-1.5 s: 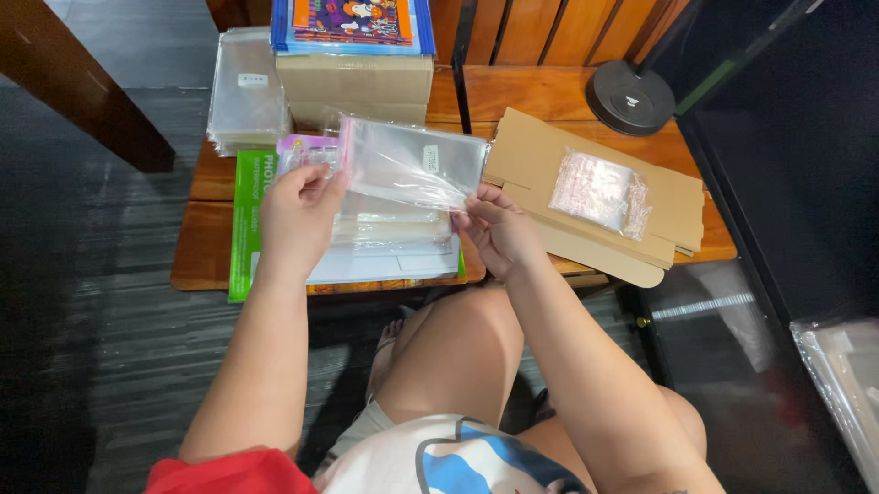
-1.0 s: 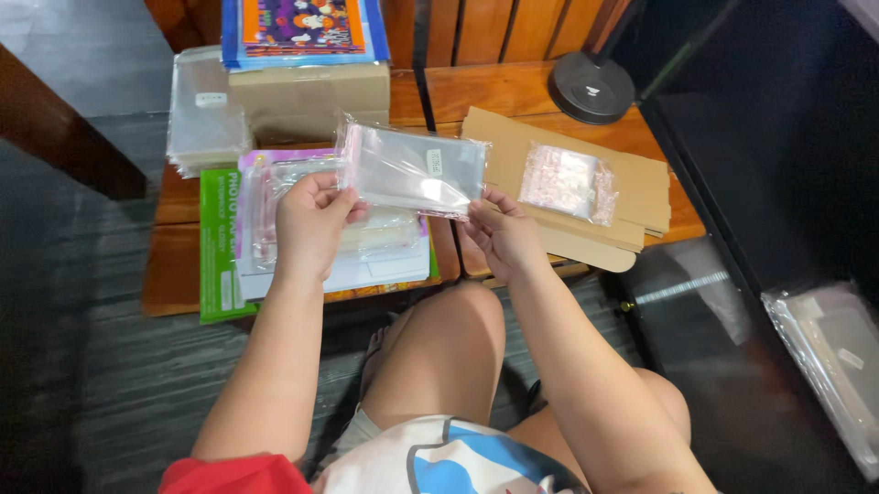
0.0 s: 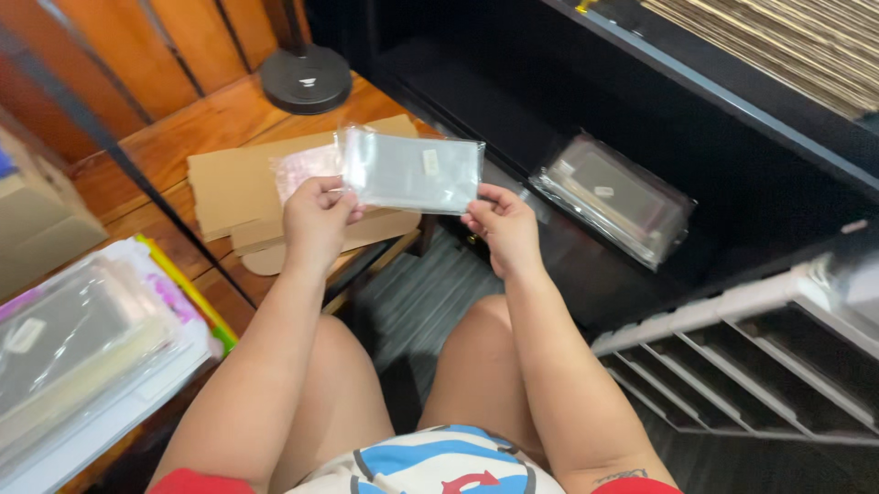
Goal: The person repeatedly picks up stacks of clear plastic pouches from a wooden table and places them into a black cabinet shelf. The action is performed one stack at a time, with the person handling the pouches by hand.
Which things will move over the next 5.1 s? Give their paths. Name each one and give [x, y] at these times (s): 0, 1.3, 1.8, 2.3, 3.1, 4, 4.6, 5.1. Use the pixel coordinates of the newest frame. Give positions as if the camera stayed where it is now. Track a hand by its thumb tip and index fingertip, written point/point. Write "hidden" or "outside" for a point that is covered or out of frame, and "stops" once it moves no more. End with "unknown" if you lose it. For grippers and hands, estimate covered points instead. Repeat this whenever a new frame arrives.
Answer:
stack of clear plastic pouches: [409, 172] [615, 195] [612, 195] [612, 191] [625, 193] stops
stack of clear plastic pouches: [41, 340] [41, 340] [41, 340] [41, 340] [41, 340] [41, 340] [60, 333] [55, 331]
left hand: [350, 196]/[339, 181] [578, 178]/[582, 171] [573, 181]/[571, 169] [563, 187]/[559, 175] [158, 317]/[149, 303] outside [8, 417]/outside outside
right hand: [470, 205]/[476, 188] [654, 235]/[664, 227] [645, 235]/[652, 229] [650, 228]/[661, 224] [379, 199]/[378, 190] [129, 320]/[143, 306] [151, 298]/[161, 288] [167, 294]/[167, 283]

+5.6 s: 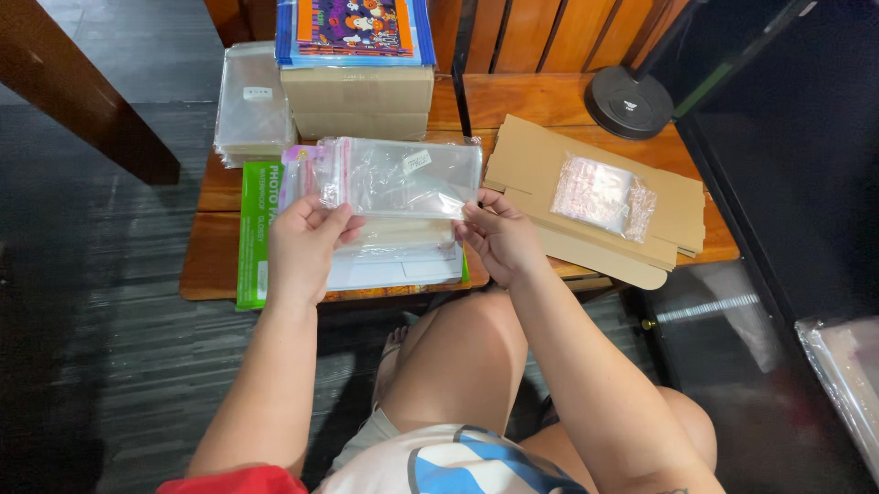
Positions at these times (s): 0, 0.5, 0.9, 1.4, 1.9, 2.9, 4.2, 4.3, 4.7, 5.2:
stack of clear plastic pouches: [405, 177] [405, 183] [439, 179] [648, 211] [859, 334] outside stops
left hand: [346, 209]/[341, 201] [350, 210]/[345, 205] [383, 205]/[378, 199] [581, 207]/[573, 200] [796, 300]/[785, 284] [874, 355]/[864, 347] [624, 230]/[622, 226] [539, 227]/[540, 223] [329, 215]/[324, 209] [324, 239]/[306, 217]
right hand: [468, 206]/[470, 197] [470, 214]/[472, 201] [504, 219]/[505, 204] [690, 277]/[702, 261] [878, 414]/outside outside [754, 278]/[760, 275] [703, 262]/[707, 260] [528, 223]/[531, 219] [447, 222]/[453, 206]

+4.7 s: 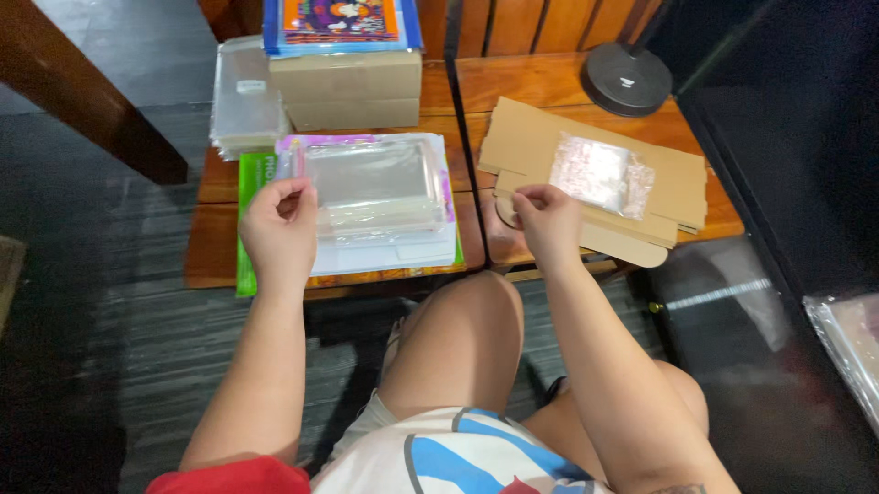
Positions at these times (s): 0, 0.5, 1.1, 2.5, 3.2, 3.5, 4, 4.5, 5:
stack of clear plastic pouches: [368, 177] [368, 177] [370, 174] [405, 160] [431, 159] [553, 158] [821, 252] outside outside
left hand: [311, 192]/[307, 187] [310, 217]/[292, 197] [317, 216]/[322, 203] [353, 187]/[345, 181] [375, 185]/[366, 181] [482, 168]/[473, 162] [712, 223]/[703, 210] [868, 316]/[870, 305] outside
right hand: [513, 197]/[517, 193] [432, 198]/[438, 183] [433, 189]/[445, 180] [462, 189]/[466, 175] [488, 194]/[492, 178] [591, 207]/[601, 192] [817, 318]/[838, 311] outside outside

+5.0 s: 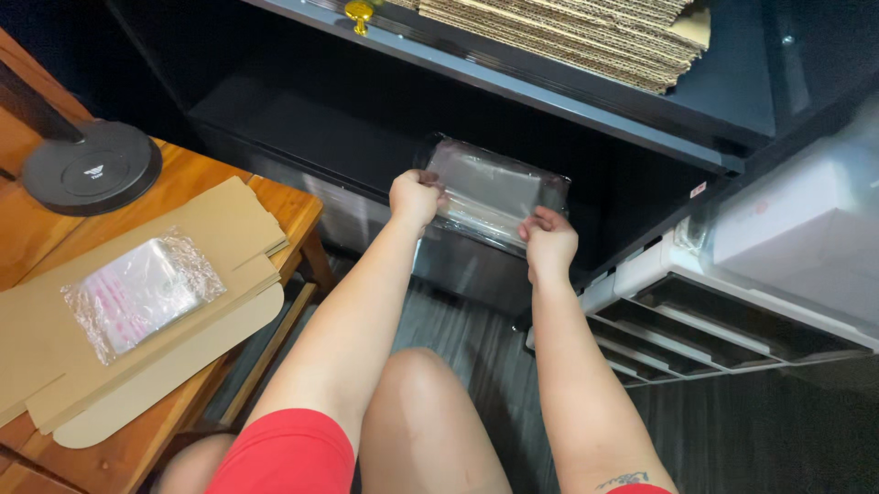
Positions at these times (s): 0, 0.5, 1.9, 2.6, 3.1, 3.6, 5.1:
stack of clear plastic pouches: [488, 188] [487, 189] [508, 188] stops
left hand: [441, 188]/[436, 179] [434, 196]/[434, 189] outside outside outside outside outside
right hand: [530, 219]/[539, 209] [528, 224]/[533, 216] [114, 358]/[114, 347] outside outside outside outside

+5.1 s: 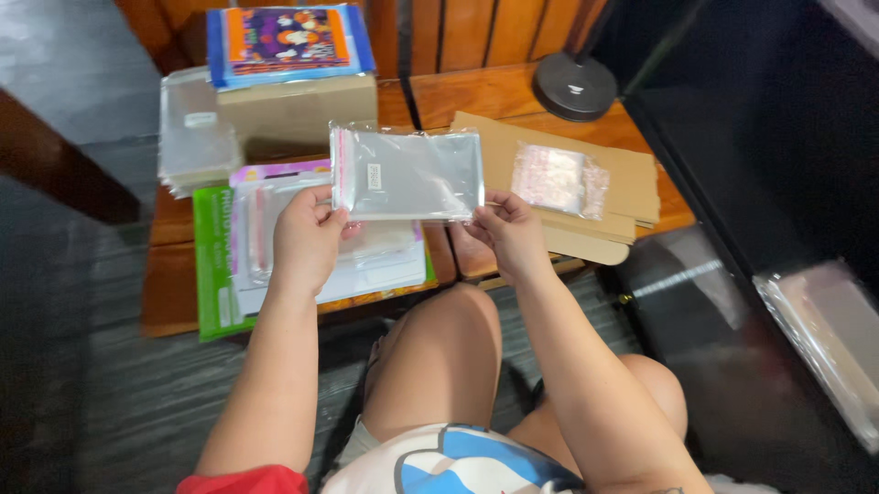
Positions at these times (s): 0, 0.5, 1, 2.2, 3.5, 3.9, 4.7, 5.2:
stack of clear plastic pouches: [408, 174] [636, 186] [833, 285] [875, 324] hidden hidden hidden hidden
stack of larger clear plastic pouches: [272, 220] [272, 220] [272, 220] [272, 220] [272, 220] [272, 220] [362, 202] [360, 192]
left hand: [340, 210]/[336, 191] [570, 193]/[568, 174] [770, 247]/[773, 236] [817, 274]/[816, 268] [245, 242]/[246, 235] [259, 258]/[255, 249] [296, 241]/[277, 229] [293, 235]/[278, 219]
right hand: [478, 208]/[480, 197] [696, 249]/[706, 239] [870, 359]/outside outside [449, 208]/[453, 196] [403, 233]/[414, 206] [423, 221]/[426, 207] [428, 214]/[430, 201]

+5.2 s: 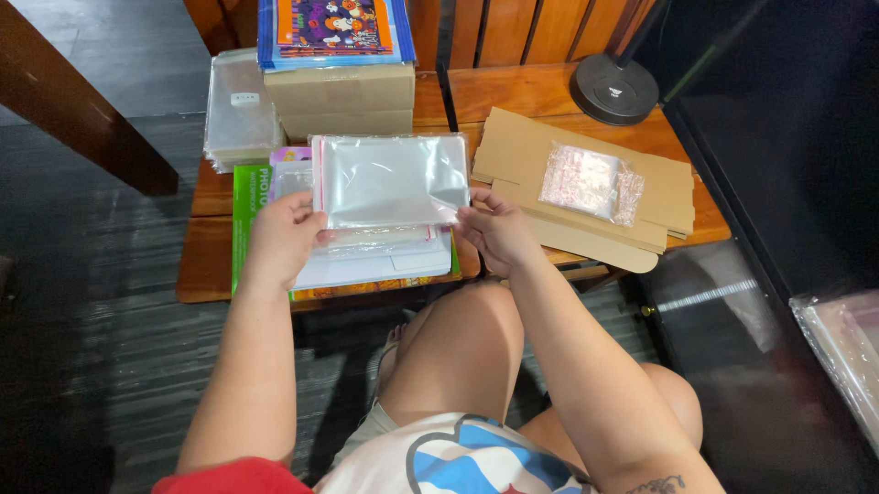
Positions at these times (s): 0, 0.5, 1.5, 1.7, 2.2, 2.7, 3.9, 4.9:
stack of larger clear plastic pouches: [391, 181] [388, 186] [584, 174] [717, 211] outside outside outside outside
left hand: [325, 215]/[312, 199] [323, 217]/[316, 198] [500, 184]/[502, 161] [613, 199]/[619, 179] [817, 284]/[823, 264] outside [862, 296]/[858, 288] [395, 209]/[392, 195]
right hand: [458, 208]/[461, 195] [456, 216]/[459, 200] [633, 235]/[646, 217] [753, 286]/[771, 271] outside outside outside [555, 193]/[559, 187]

